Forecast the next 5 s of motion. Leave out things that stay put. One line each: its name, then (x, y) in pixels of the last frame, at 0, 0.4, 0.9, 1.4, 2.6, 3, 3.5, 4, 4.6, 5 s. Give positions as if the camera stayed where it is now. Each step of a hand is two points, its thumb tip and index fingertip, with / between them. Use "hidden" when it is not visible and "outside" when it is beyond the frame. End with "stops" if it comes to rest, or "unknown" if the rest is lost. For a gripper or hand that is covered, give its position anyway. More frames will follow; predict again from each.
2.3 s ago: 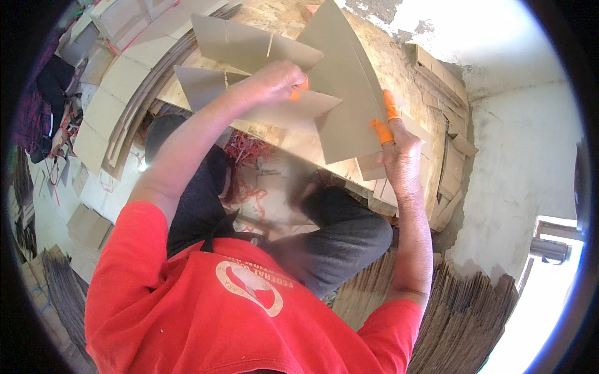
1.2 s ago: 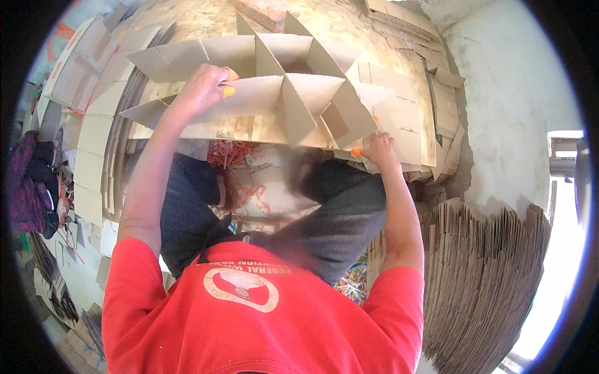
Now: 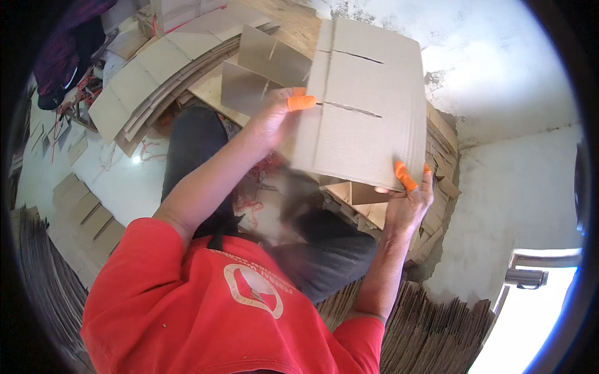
cardboard divider grid: (271, 79) (271, 79) (271, 79) (271, 79) (271, 79) (271, 79) (308, 147) (311, 143) (315, 111) (312, 107)
slotted cardboard sheet: (368, 193) (368, 193) (368, 193) (368, 193) (368, 193) (368, 193) (368, 193) (368, 193) (368, 193) (384, 142)
slotted cardboard sheet: (370, 105) (404, 67) (343, 73) (342, 74) (321, 110) (308, 150) (308, 150) (308, 150) (308, 150) hidden
slotted cardboard sheet: (311, 117) (268, 59) (224, 54) (243, 53) (251, 57) (333, 62) (311, 61) (303, 66) (284, 90) hidden
left hand: (314, 99)/(322, 98) (223, 67)/(223, 64) (193, 71)/(199, 68) (208, 65)/(215, 62) (215, 65)/(216, 64) (272, 63)/(275, 61) (261, 84)/(264, 73) (262, 83)/(264, 77) (263, 86)/(267, 72) (273, 104)/(294, 68)
right hand: (404, 167)/(415, 154) (445, 159)/(450, 148) (395, 143)/(407, 100) (387, 130)/(397, 93) (338, 144)/(354, 123) (364, 116)/(397, 95) (336, 101)/(361, 65) (327, 108)/(344, 71) (295, 129)/(302, 98) (332, 108)/(340, 94)

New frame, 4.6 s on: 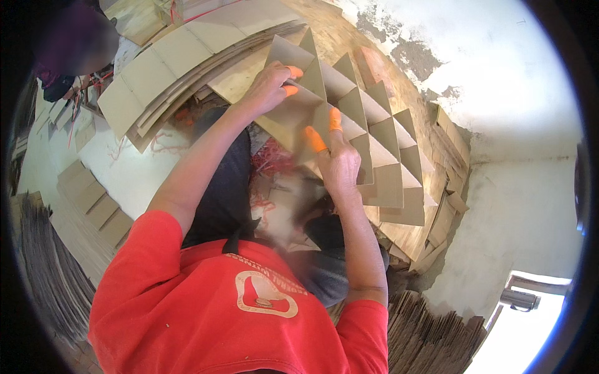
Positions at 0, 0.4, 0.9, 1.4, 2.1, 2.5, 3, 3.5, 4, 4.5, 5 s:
cardboard divider grid: (348, 126) (345, 121) (336, 125) (330, 83) (181, 53) stops
left hand: (293, 90)/(299, 76) (302, 111)/(330, 77) (334, 105)/(348, 99) (316, 91)/(316, 87) (303, 183)/(306, 167) (297, 218)/(306, 206) (290, 207)/(296, 199) (287, 216)/(296, 203) (286, 217)/(294, 207) (287, 219)/(293, 211) (296, 212)/(304, 181)
right hand: (323, 140)/(335, 110) (363, 123)/(372, 109) (361, 160)/(378, 150) (411, 163)/(435, 153) (277, 214)/(277, 204) (304, 204)/(290, 196) (301, 191)/(292, 189) (311, 190)/(302, 180) (324, 195)/(309, 182) (307, 195)/(305, 185) (311, 194)/(303, 186)

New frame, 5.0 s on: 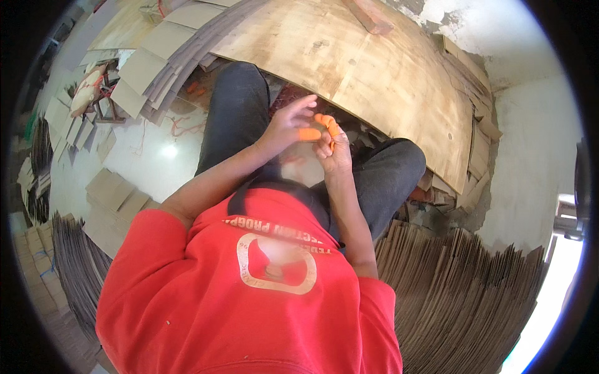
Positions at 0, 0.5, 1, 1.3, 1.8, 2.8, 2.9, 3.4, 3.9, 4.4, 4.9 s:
left hand: (317, 136)/(318, 104) (305, 152)/(317, 142) (299, 130)/(303, 125) (303, 153)/(305, 148) (299, 135)/(308, 115) (284, 134)/(289, 127) (284, 130)/(287, 125) (282, 129)/(285, 122) (305, 160)/(312, 145) (292, 127)/(302, 106) (297, 131)/(297, 110)
right hand: (331, 121)/(321, 115) (307, 131)/(300, 134) (305, 130)/(295, 125) (302, 139)/(299, 131) (299, 139)/(288, 131) (289, 146)/(276, 134) (288, 145)/(277, 133) (291, 136)/(286, 128) (311, 125)/(295, 128) (316, 126)/(307, 126) (298, 135)/(291, 127)

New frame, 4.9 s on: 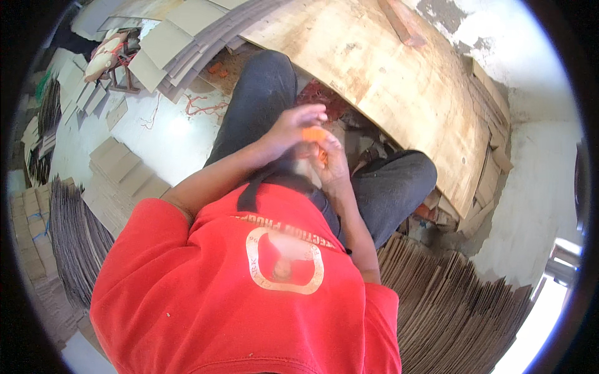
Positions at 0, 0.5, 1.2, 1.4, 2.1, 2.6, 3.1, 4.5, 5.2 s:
bunch of orange finger cots: hidden hidden hidden hidden (319, 157) (314, 153) (285, 73) (254, 80) (249, 80)
left hand: (320, 134)/(322, 112) (316, 144)/(320, 124) (307, 146)/(315, 124) (310, 144)/(314, 123) (306, 139)/(306, 130) (308, 145)/(305, 144) (267, 55)/(281, 59) (228, 76)/(240, 76) (164, 111)/(169, 110)
right hand: (319, 137)/(314, 127) (307, 151)/(301, 142) (311, 148)/(305, 144) (307, 145)/(299, 139) (311, 148)/(308, 149) (311, 150)/(304, 141) (280, 56)/(276, 56) (273, 52)/(267, 66) (263, 53)/(260, 58)

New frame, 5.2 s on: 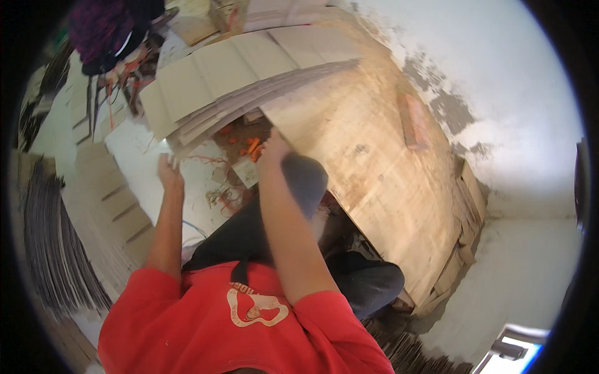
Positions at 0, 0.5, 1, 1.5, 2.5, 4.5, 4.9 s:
left hand: (164, 152)/(168, 150) (188, 158)/(176, 144) (287, 122)/(287, 102) (291, 131)/(290, 111) (283, 124)/(287, 104) (376, 290)/(389, 284) (358, 326)/(380, 321)
right hand: (276, 128)/(271, 131) (359, 140)/(377, 138) (409, 142)/(412, 155) (426, 141)/(427, 139) (405, 230)/(417, 220) (229, 326)/(228, 326) (229, 305)/(228, 304)

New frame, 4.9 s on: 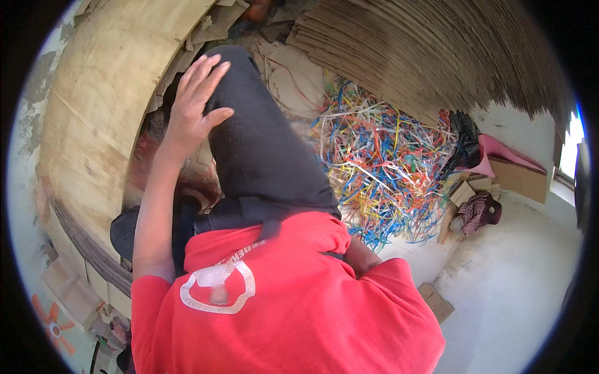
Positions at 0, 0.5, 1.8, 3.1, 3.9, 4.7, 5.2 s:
white plastic strap: hidden hidden (360, 110) (254, 109) (142, 147) (179, 167) (183, 150)
red plastic strap: (295, 82) (295, 82) (295, 82) (295, 82) (295, 82) (312, 76) (411, 51)
left hand: (236, 111)/(227, 64) (262, 94)/(259, 74) (272, 106)/(268, 82) (161, 43)/(147, 30) unknown
right hand: (311, 194)/(310, 195) (363, 181)/(364, 180) (327, 126)/(329, 106) (334, 151)/(332, 142) (333, 130)/(332, 125) (337, 103)/(335, 94) (445, 86)/(440, 83)

